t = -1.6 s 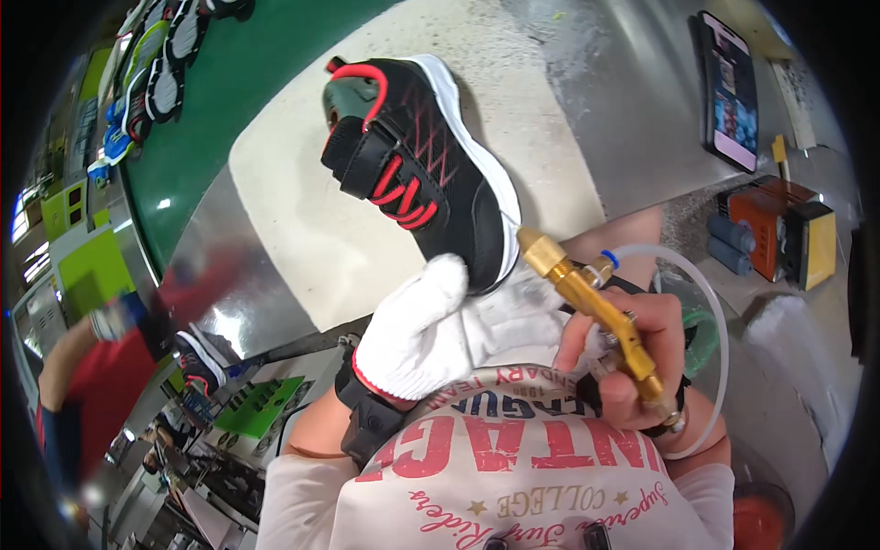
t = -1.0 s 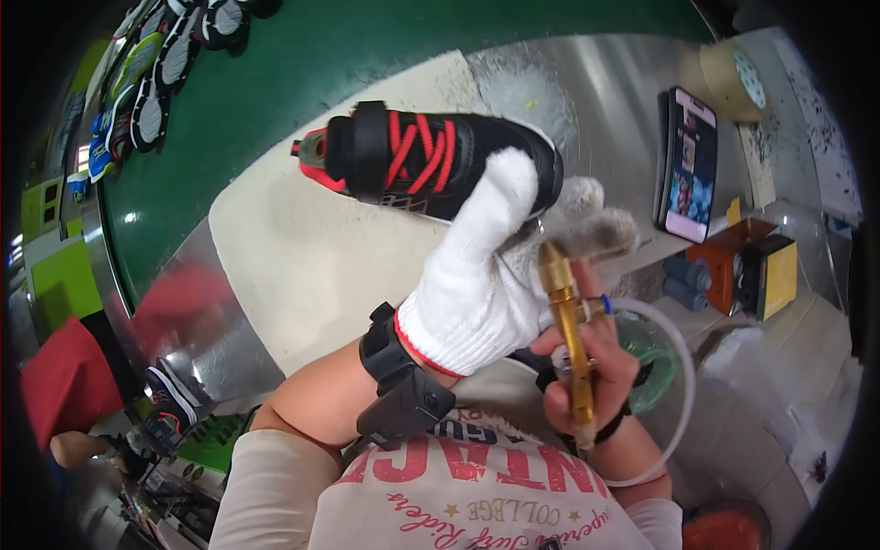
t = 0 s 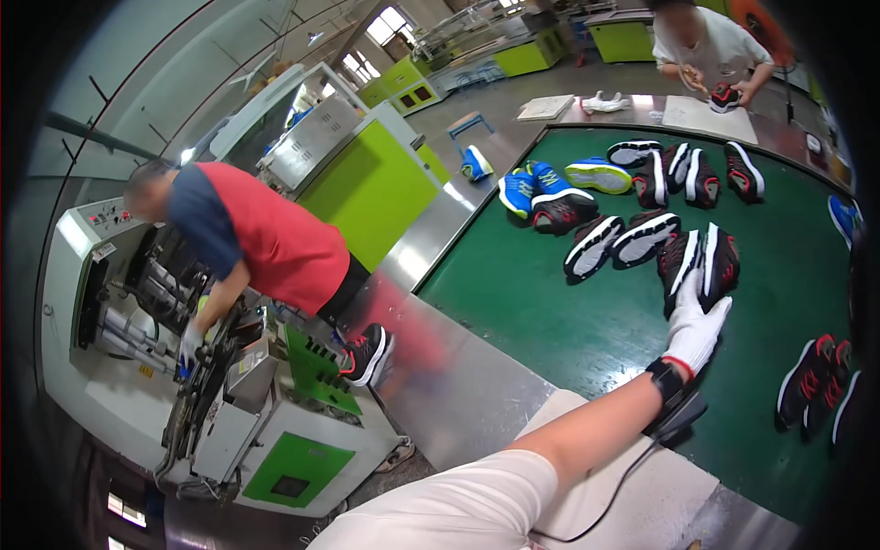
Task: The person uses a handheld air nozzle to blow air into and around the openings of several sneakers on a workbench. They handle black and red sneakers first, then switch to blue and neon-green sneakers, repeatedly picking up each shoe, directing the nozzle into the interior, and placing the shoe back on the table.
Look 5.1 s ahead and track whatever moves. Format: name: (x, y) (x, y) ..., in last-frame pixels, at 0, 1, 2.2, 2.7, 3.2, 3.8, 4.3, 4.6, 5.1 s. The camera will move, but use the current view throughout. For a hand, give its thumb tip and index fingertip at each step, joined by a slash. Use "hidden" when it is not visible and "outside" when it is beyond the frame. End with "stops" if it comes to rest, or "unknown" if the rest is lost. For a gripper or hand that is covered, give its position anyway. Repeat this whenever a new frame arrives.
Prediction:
black and red sneaker: (716, 264) (573, 515) (583, 474) (576, 510) (606, 545) (648, 510) (733, 406) (806, 375) (806, 375)
black and red sneaker: (679, 267) (679, 267) (679, 267) (679, 267) (679, 267) (679, 267) (679, 267) (679, 267) (684, 307)
left hand: (729, 307)/(697, 270) (579, 516)/(616, 466) (566, 408)/(587, 403) (514, 503)/(537, 521) outside (666, 536)/outside (732, 399)/(731, 413) (754, 334)/(745, 324) (653, 339)/(688, 331)

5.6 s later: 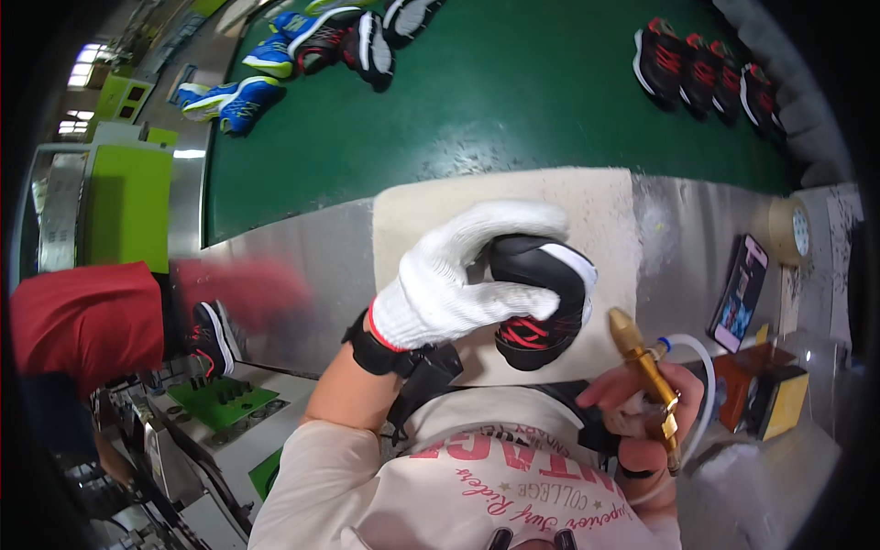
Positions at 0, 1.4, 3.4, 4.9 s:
brass air nozzle with hose: (648, 378) (611, 350) (679, 296) (623, 328)
black and red sneaker: (542, 300) (516, 305) (680, 66) (680, 66)
black and red sneaker: (370, 47) (370, 47) (370, 47) (566, 226)
left hand: (546, 319)/(543, 227) (422, 316)/(452, 309) (596, 72)/(570, 53) (551, 216)/(557, 159)
right hand: (655, 466)/(656, 350) (618, 393)/(604, 333) (688, 312)/(682, 284) (627, 428)/(635, 317)

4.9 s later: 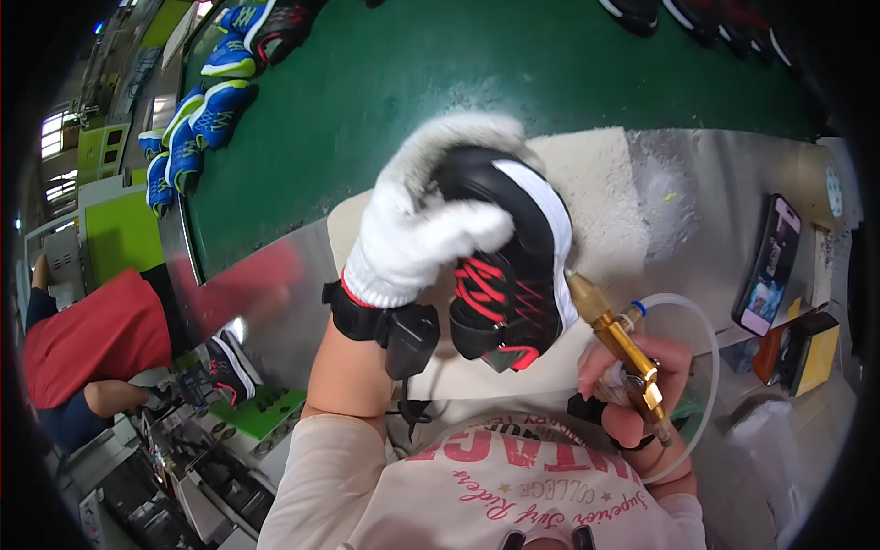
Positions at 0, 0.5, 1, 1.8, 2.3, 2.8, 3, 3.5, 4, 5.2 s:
brass air nozzle with hose: (619, 351) (626, 343) (564, 411) (680, 425) (707, 328) (697, 293) (695, 295) (671, 325) (651, 388) (605, 373)
black and red sneaker: (509, 258) (470, 278) (496, 326) (611, 314) (544, 184) outside stops
black and red sneaker: outside outside outside outside outside outside outside (440, 317) (525, 344) (487, 309)
left hand: (502, 228)/(506, 138) (342, 225)/(391, 194) (423, 376)/(483, 356) (656, 314)/(695, 320) (527, 215)/(555, 212) outside outside (431, 273)/(380, 168) (557, 341)/(583, 215) (412, 370)/(452, 343)
right hand: (617, 468)/(634, 337) (667, 395)/(623, 335) (541, 467)/(559, 386) (661, 486)/(690, 411) (705, 371)/(706, 313) (691, 322)/(697, 274) (688, 326)/(696, 277) (656, 368)/(681, 288) (622, 519)/(671, 379) (609, 437)/(603, 341)

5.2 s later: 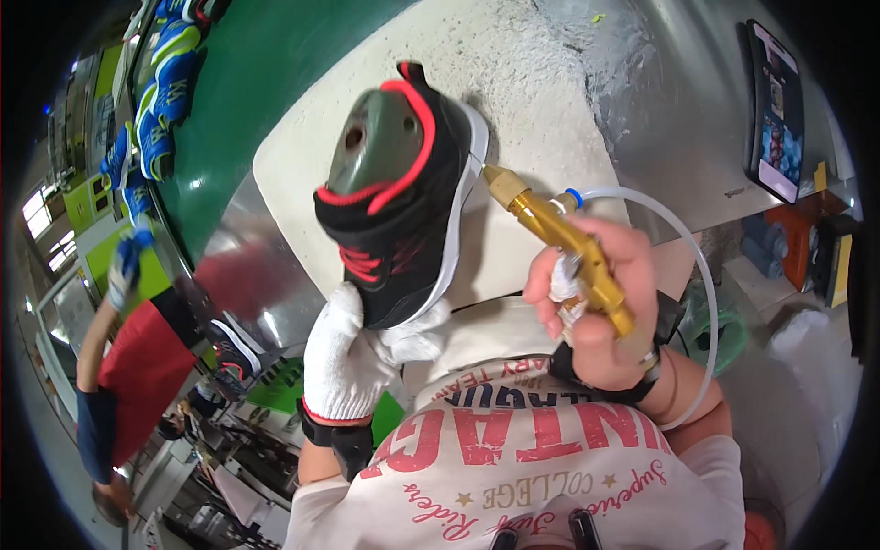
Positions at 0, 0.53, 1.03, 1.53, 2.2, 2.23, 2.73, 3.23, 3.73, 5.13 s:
brass air nozzle with hose: (564, 247) (642, 359) (662, 310) (684, 139) (665, 132) (668, 130) (636, 166) (565, 237) (539, 247) (668, 356)
black and red sneaker: (401, 199) (471, 204) (488, 95) outside hidden hidden hidden hidden hidden hidden
black and red sneaker: outside outside outside outside (225, 48) (228, 53) (314, 199) (322, 182) (345, 149) (468, 229)
left hand: (332, 287)/(392, 255) (509, 275)/(580, 230) (596, 104)/(667, 118) (336, 23)/(392, 12) unknown
right hand: (581, 344)/(560, 210) (650, 449)/(656, 326) (623, 410)/(679, 292) (697, 184)/(680, 110) (669, 176)/(666, 114) (670, 176)/(668, 115) (622, 263)/(638, 124) (569, 492)/(595, 214) (583, 410)/(553, 217) (683, 452)/(681, 317)

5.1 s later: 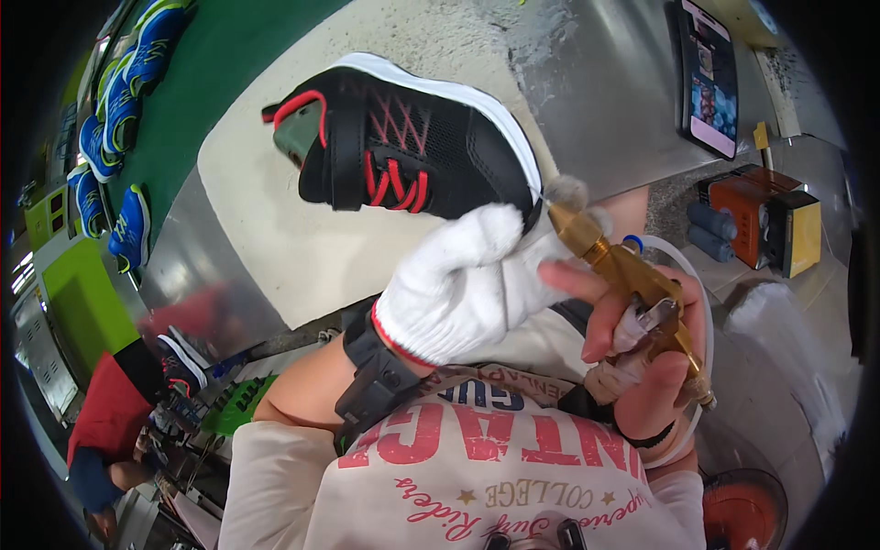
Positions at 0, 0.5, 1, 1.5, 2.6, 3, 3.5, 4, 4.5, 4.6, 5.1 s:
brass air nozzle with hose: (628, 286) (585, 255) (523, 278) (501, 298) (602, 105) (580, 114) (578, 103) (583, 213) (540, 92) (576, 53) (530, 142)
black and red sneaker: (406, 144) (391, 66) (334, 201) (327, 211) (265, 114) hidden hidden hidden hidden hidden hidden
blue and neon-green sneaker: (131, 50) (131, 50) (131, 50) (131, 50) (131, 50) (131, 50) (139, 40) (123, 272) (105, 127) (133, 101) (166, 100)
left hand: (506, 208)/(579, 177) (461, 52)/(581, 86) (339, 271)/(415, 237) (334, 260)/(407, 234) (289, 158)/(360, 130) outside (184, 32)/(177, 8) (240, 203)/(188, 130) (346, 87)/outside (357, 14)/outside (239, 19)/outside
right hand: (671, 379)/(634, 253) (549, 351)/(601, 238) (548, 362)/(537, 233) (500, 348)/(498, 261) (575, 118)/(586, 57) (561, 149)/(576, 79) (576, 130)/(576, 76) (586, 298)/(585, 145) (633, 465)/(587, 46) (685, 347)/(597, 35) (614, 229)/(542, 119)

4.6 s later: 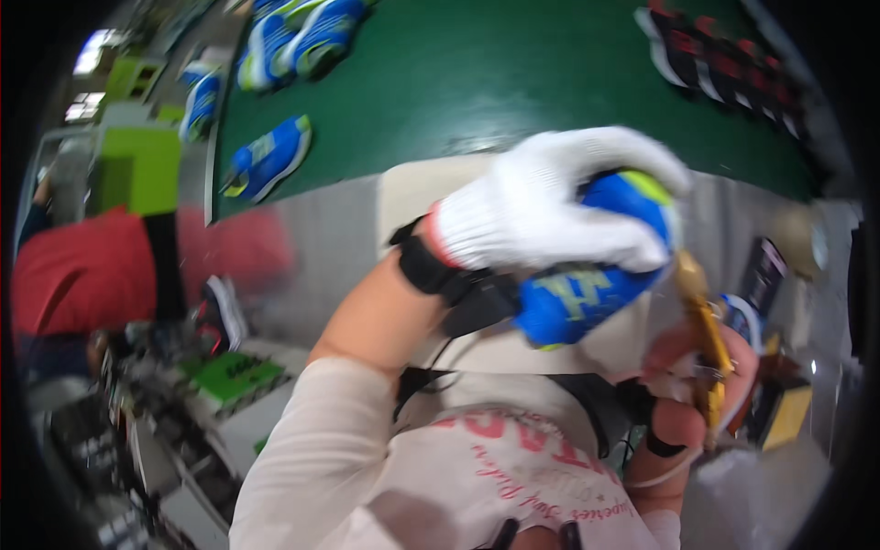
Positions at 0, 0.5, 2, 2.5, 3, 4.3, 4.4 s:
brass air nozzle with hose: (704, 337) (648, 334) (684, 429) (717, 377) (719, 283) stops
blue and neon-green sneaker: (598, 261) (551, 217) (654, 328) (627, 229) (602, 116) (662, 14) (662, 14)
left hand: (652, 266)/(674, 187) (550, 136)/(547, 108) (665, 347)/(689, 346) (693, 261)/(702, 283) (597, 114)/(607, 124) outside outside
right hand: (692, 452)/(714, 315) (671, 402)/(654, 316) (679, 479)/(689, 413) (702, 424)/(718, 350) (728, 296)/(714, 269) (728, 302)/(722, 277) (729, 302)/(724, 277)

